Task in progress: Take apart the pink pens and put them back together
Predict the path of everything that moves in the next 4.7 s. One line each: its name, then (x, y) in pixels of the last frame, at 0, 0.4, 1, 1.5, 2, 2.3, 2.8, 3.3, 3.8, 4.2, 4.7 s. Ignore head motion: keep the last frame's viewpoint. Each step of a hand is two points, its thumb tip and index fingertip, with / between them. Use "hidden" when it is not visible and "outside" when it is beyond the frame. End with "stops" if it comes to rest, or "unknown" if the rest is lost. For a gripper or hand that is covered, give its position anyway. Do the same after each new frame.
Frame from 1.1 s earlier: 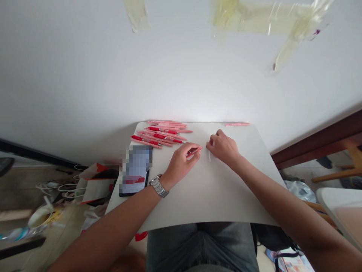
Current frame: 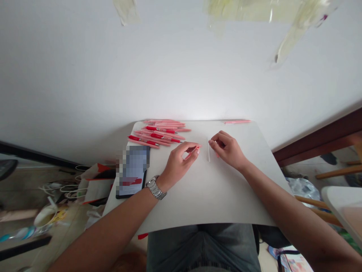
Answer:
pink pen barrel: (193, 150) (194, 149) (198, 151) (204, 147) (206, 150) (207, 150) (210, 148) (213, 145) (215, 142) stops
right hand: (210, 141)/(213, 147) (206, 151)/(206, 152) (201, 160)/(199, 155) (210, 151)/(207, 149) (213, 152)/(210, 149) (213, 152)/(210, 150) (215, 148)/(213, 148) (215, 145)/(215, 144) (217, 142)/(216, 140) (217, 141)/(217, 140) (219, 139)/(219, 138)

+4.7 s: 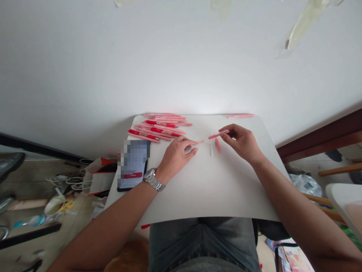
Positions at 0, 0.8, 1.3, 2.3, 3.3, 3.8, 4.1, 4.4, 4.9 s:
pink pen barrel: (218, 134) (210, 139) (204, 143) (204, 146) (210, 148) (208, 151) stops
left hand: (196, 149)/(198, 145) (199, 145)/(196, 137) (206, 154)/(198, 137) (202, 148)/(203, 149) (204, 151)/(201, 162) (206, 157)/(204, 158) (206, 158)/(201, 158) (205, 158)/(197, 161) (203, 153)/(191, 165)
right hand: (221, 134)/(220, 133) (216, 142)/(210, 139) (210, 149)/(204, 145) (214, 144)/(207, 142) (218, 147)/(210, 143) (212, 155)/(206, 155) (216, 157)/(212, 164) (217, 159)/(203, 154) (215, 156)/(204, 149)

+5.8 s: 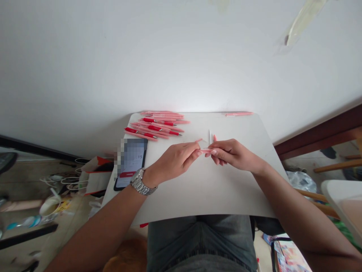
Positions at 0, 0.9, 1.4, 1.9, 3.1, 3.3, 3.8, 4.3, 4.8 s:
pink pen barrel: (205, 151) (207, 156) (208, 154) (207, 153) (208, 149) (206, 148) (200, 144) (197, 147) (192, 147)
left hand: (202, 153)/(197, 157) (204, 160)/(196, 160) (206, 159)/(197, 158) (206, 158)/(198, 157) (200, 154)/(203, 147) (198, 150)/(202, 143) (196, 149)/(199, 135) (200, 155)/(199, 139) (191, 153)/(196, 142)
right hand: (211, 152)/(208, 159) (211, 163)/(207, 160) (213, 163)/(207, 158) (214, 162)/(205, 155) (216, 158)/(204, 145) (214, 156)/(203, 142) (210, 153)/(201, 146) (206, 156)/(197, 151) (213, 141)/(209, 140)

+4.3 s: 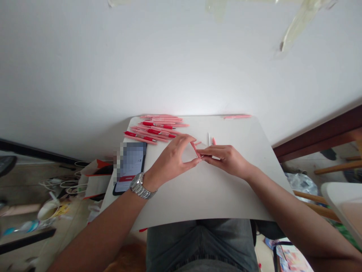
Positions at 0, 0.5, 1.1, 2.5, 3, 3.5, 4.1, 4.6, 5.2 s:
left hand: (199, 158)/(198, 143) (191, 156)/(195, 145) (194, 158)/(199, 144) (196, 156)/(197, 152) (193, 153)/(195, 145) (192, 151)/(194, 142) (184, 148)/(184, 150) stops
right hand: (205, 160)/(196, 155) (212, 144)/(208, 143) (210, 146)/(207, 146) (207, 151)/(201, 146) (205, 151)/(201, 146) (209, 143)/(208, 141) (223, 127)/(223, 136) (219, 134)/(222, 142) (219, 134)/(222, 142)

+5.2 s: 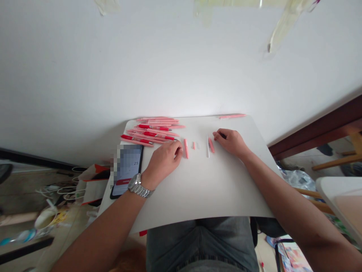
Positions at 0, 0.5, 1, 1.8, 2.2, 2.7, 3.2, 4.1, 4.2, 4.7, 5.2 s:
small pink pen plunger: (193, 145) (193, 145) (193, 145) (193, 145) (193, 145) (194, 145) (195, 146) (209, 160) (210, 161) (210, 160) (206, 159)
tiny white pen cam: (198, 145) (198, 145) (198, 145) (199, 146) (200, 146) (202, 142) (204, 141) (203, 142) (203, 142) (206, 140) (205, 140)
left hand: (180, 150)/(180, 154) (180, 150)/(180, 154) (181, 151)/(180, 154) (182, 151)/(180, 154) (184, 148)/(183, 150) (193, 154)/(197, 148) (196, 157)/(199, 150) (198, 160)/(204, 155) (203, 169)/(212, 164) (206, 172)/(213, 164) (203, 166)/(207, 163)
right hand: (214, 134)/(218, 142) (216, 133)/(218, 140) (204, 148)/(202, 142) (202, 150)/(199, 145) (202, 149)/(200, 145) (204, 146)/(203, 141) (206, 145)/(204, 139) (208, 146)/(203, 142) (208, 146)/(203, 142) (210, 143)/(205, 139) (210, 142)/(205, 139)

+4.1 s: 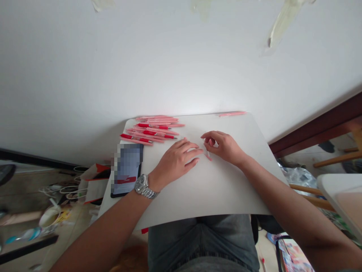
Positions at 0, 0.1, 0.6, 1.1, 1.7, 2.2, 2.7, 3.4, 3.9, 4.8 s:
small pink pen plunger: (209, 158) (209, 159) (210, 159) (206, 158) (205, 161) (203, 162) (202, 158) (195, 147) (194, 143) (196, 146)
left hand: (198, 159)/(204, 153) (203, 167)/(211, 163) (205, 170)/(213, 162) (202, 164)/(206, 161) (200, 164)/(204, 163) (198, 163)/(201, 164) (198, 161)/(201, 161) (190, 148)/(193, 147) (189, 146)/(189, 144) (191, 148)/(192, 146)

